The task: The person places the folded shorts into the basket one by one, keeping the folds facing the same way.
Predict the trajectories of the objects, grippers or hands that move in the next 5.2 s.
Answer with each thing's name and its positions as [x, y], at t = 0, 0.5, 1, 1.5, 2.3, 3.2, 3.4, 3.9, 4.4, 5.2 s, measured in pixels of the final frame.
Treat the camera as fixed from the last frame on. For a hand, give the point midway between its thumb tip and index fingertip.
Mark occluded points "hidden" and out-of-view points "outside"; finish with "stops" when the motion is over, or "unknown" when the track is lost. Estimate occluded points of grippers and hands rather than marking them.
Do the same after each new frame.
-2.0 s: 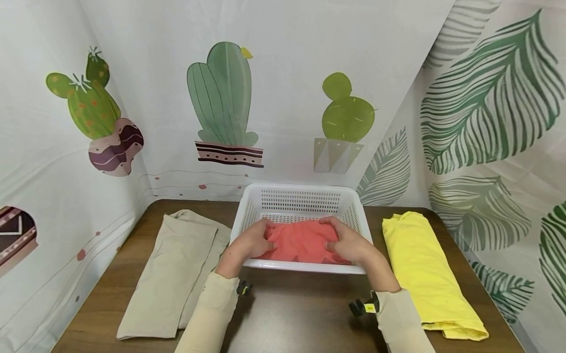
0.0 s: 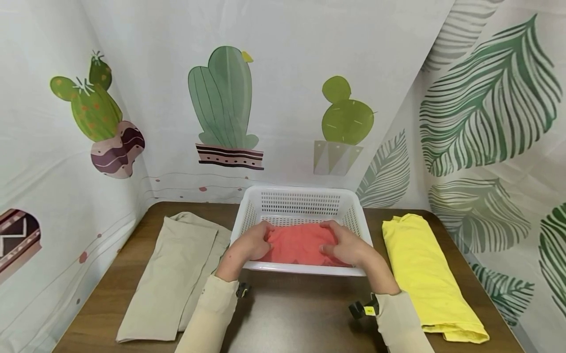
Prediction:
left hand: [275, 238] [277, 238] [277, 238] [275, 238] [275, 238] [278, 236] [278, 236] [272, 239] [260, 238] [241, 239]
right hand: [322, 238] [322, 238] [325, 238] [326, 239] [331, 239] [336, 245] [337, 247] [339, 256] [341, 268] [348, 272]

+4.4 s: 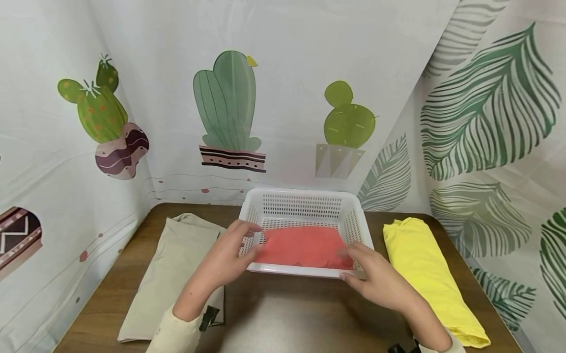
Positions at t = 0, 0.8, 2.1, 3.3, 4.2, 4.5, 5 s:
beige folded shorts: [180, 277] [180, 277] [180, 277] [180, 277] [191, 278] stops
left hand: [262, 240] [244, 241] [221, 247] [195, 254] [193, 265] stops
right hand: [342, 270] [349, 274] stops

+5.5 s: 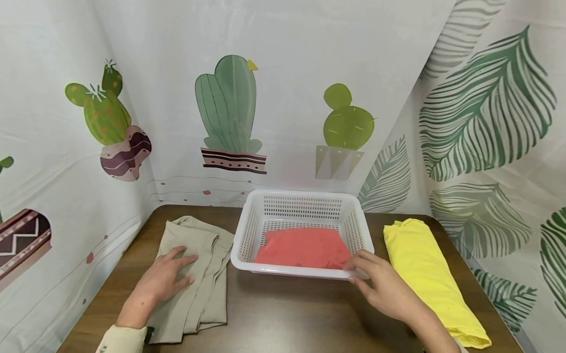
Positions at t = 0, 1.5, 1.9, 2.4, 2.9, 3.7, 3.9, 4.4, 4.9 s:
beige folded shorts: [194, 277] [194, 285] [195, 291] [196, 295] [199, 299] [203, 304] [204, 306] [208, 309] [214, 312]
left hand: [195, 269] [195, 281] [196, 285] [197, 291] [198, 298] [198, 310] [195, 316] [197, 327] [203, 333]

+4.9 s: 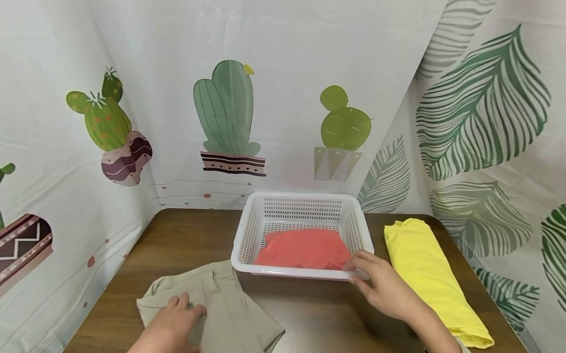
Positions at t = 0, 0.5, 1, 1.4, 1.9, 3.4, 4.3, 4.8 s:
beige folded shorts: [213, 313] [218, 315] [225, 319] [232, 321] [240, 323] [268, 324] [282, 325] [288, 325]
left hand: [204, 335] [208, 342] [217, 346] [225, 344] [230, 337] [262, 344] [273, 340] [280, 342]

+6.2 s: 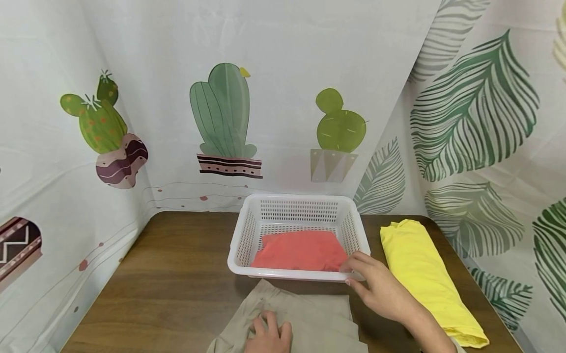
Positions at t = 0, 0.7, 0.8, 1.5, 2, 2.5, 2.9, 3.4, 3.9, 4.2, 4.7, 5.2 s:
left hand: outside outside outside outside [280, 343] [276, 336] [269, 325] [262, 318] [255, 312] [254, 313] [253, 315] [252, 318]
right hand: [346, 280] [346, 280] [346, 279] [346, 280] [345, 281] [343, 281] [342, 281] [345, 286] [349, 291] [351, 293] [356, 299] [358, 306]

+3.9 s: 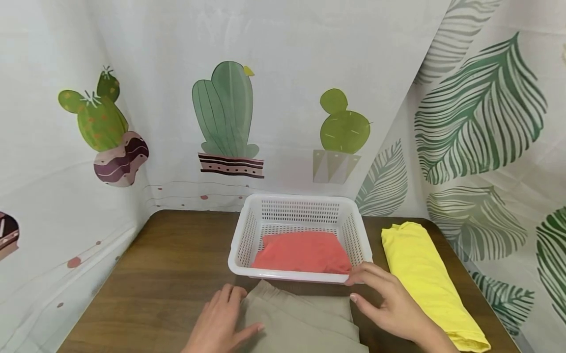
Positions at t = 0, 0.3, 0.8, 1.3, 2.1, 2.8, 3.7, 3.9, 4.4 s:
left hand: [256, 313] [254, 314] [253, 316] [252, 319] [251, 322] [251, 334] [248, 338] stops
right hand: [351, 294] [353, 296] [358, 302] [359, 309] [364, 320] [362, 336] [356, 338] [353, 338] [350, 337]

